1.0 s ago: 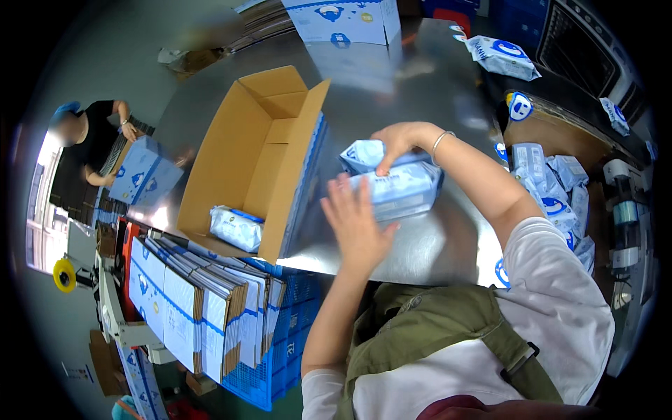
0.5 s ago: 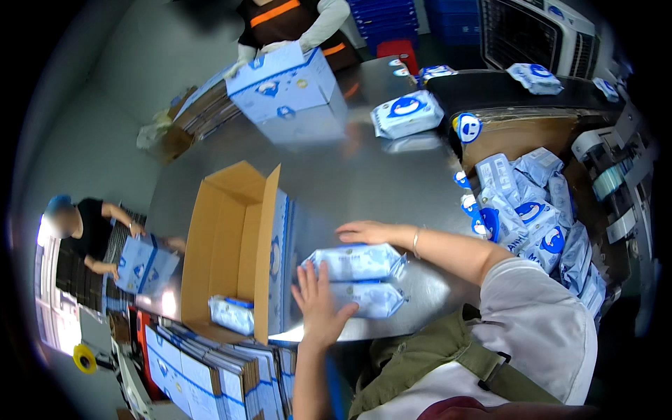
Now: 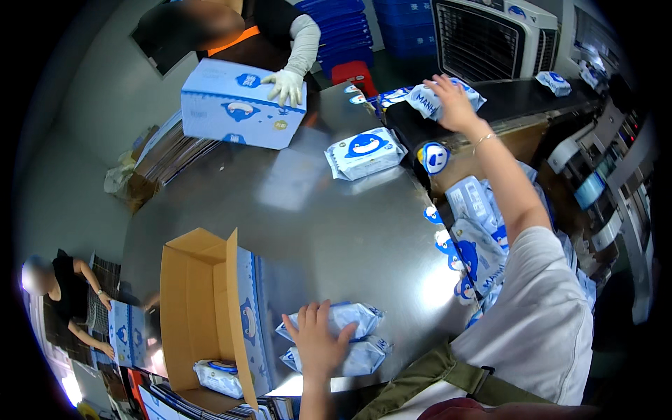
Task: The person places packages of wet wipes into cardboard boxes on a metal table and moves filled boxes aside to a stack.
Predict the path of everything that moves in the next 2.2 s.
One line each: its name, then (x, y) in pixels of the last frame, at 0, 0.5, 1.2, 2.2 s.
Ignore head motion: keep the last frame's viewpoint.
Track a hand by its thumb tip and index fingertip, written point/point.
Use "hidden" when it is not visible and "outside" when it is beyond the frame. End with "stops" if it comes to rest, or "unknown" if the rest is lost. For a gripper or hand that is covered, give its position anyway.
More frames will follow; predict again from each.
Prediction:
blue and white wet wipes pack: (341, 357) (341, 358) (344, 364) (187, 358)
blue and white wet wipes pack: (338, 320) (332, 322) (346, 329) (185, 312)
blue and white wet wipes pack: (365, 153) (365, 153) (354, 256) (166, 304)
blue and white wet wipes pack: (444, 99) (325, 138) (293, 295) (134, 362)
left hand: (356, 324)/(327, 305) (354, 322)/(328, 303) (331, 378)/(306, 368) (193, 358)/(184, 355)
right hand: (442, 116)/(421, 88) (367, 143)/(343, 125) (369, 231)/(355, 200) (204, 201)/(195, 189)

